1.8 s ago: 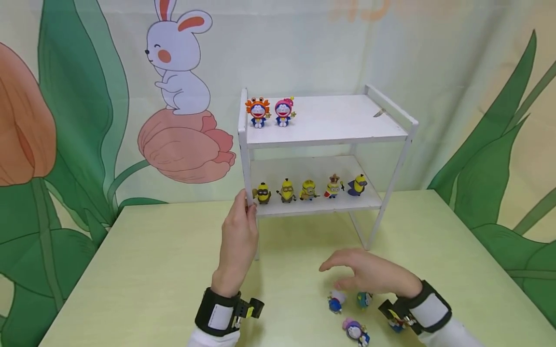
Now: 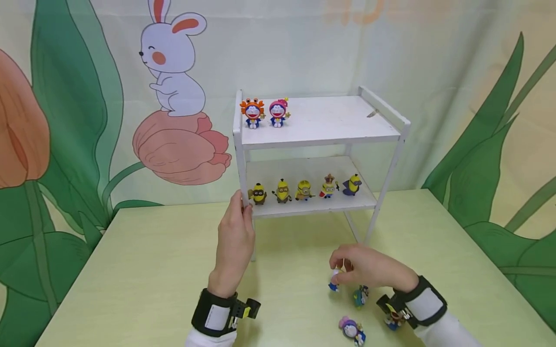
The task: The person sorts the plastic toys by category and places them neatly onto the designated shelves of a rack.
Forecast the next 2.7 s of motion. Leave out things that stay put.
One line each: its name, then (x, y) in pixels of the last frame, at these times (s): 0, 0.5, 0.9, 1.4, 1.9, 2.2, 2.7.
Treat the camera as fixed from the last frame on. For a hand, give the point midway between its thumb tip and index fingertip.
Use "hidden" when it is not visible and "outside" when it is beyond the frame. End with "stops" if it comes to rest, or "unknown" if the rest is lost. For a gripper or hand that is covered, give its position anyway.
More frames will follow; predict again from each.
white horned Doraemon figure: (336, 280) (338, 271) (342, 257) (348, 234) (343, 172) (328, 142) (313, 116)
right hand: (319, 265) (319, 261) (322, 255) (327, 236) (321, 185) (310, 146) (295, 117)

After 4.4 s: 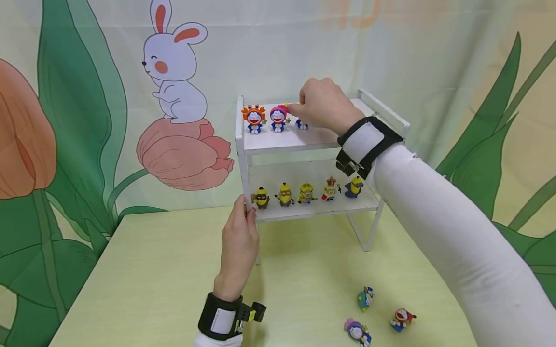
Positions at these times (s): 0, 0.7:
right hand: (288, 120) (285, 105)

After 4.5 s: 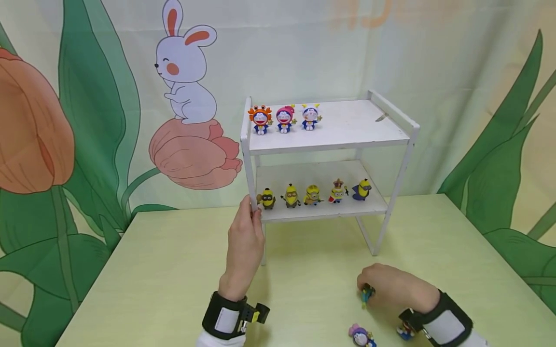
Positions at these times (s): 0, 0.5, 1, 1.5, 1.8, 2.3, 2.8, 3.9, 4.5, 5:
teal-hooded Doraemon figure: (367, 294) (360, 279) (353, 245) (345, 212) (346, 195) (343, 146) (338, 117) stops
right hand: (349, 286) (340, 272) (332, 240) (330, 210) (332, 194) (331, 146) (324, 118) (319, 115) (318, 114) (340, 85)

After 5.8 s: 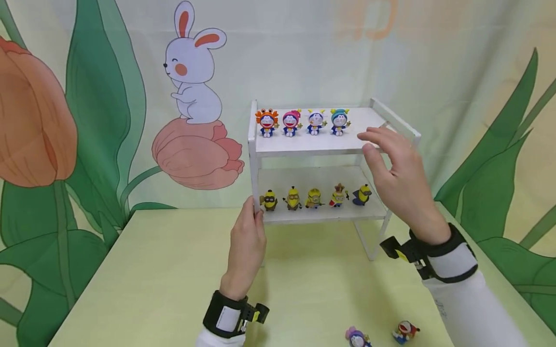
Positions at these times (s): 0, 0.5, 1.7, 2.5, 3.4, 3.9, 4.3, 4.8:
purple-hooded Doraemon figure: (357, 337) (357, 337) (357, 338) (356, 337) (349, 319) (350, 282) (351, 240) (361, 174)
right hand: (346, 145) (339, 211) (338, 319) (335, 327) (330, 310) (330, 277) (331, 238) (343, 173)

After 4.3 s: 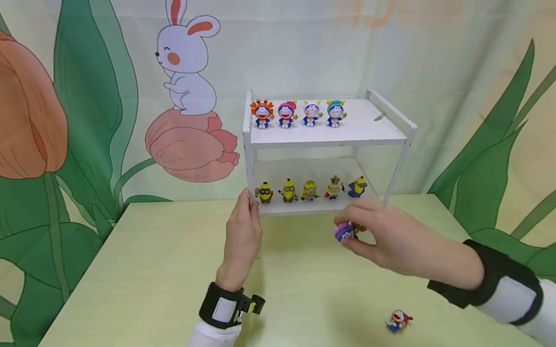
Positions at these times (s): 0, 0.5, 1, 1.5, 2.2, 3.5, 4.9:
purple-hooded Doraemon figure: (346, 232) (357, 167) (367, 121) (367, 111) (360, 113) stops
right hand: (326, 231) (339, 166) (349, 124) (349, 114) (343, 115) (342, 116) (344, 162)

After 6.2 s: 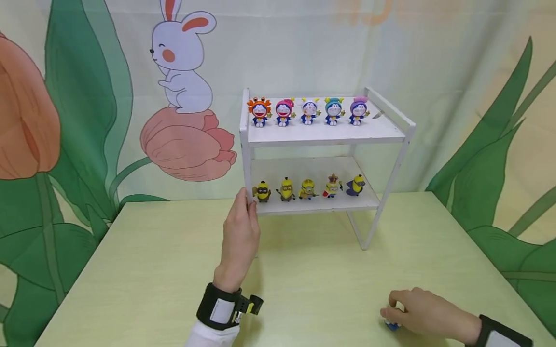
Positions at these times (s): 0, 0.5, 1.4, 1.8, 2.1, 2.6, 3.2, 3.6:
black and red Doraemon figure: (393, 319) (392, 320) (381, 289) (386, 251) (394, 225) (407, 169) (392, 115) (385, 110)
right hand: (368, 300) (366, 304) (356, 273) (361, 238) (370, 216) (383, 166) (370, 119) (364, 114)

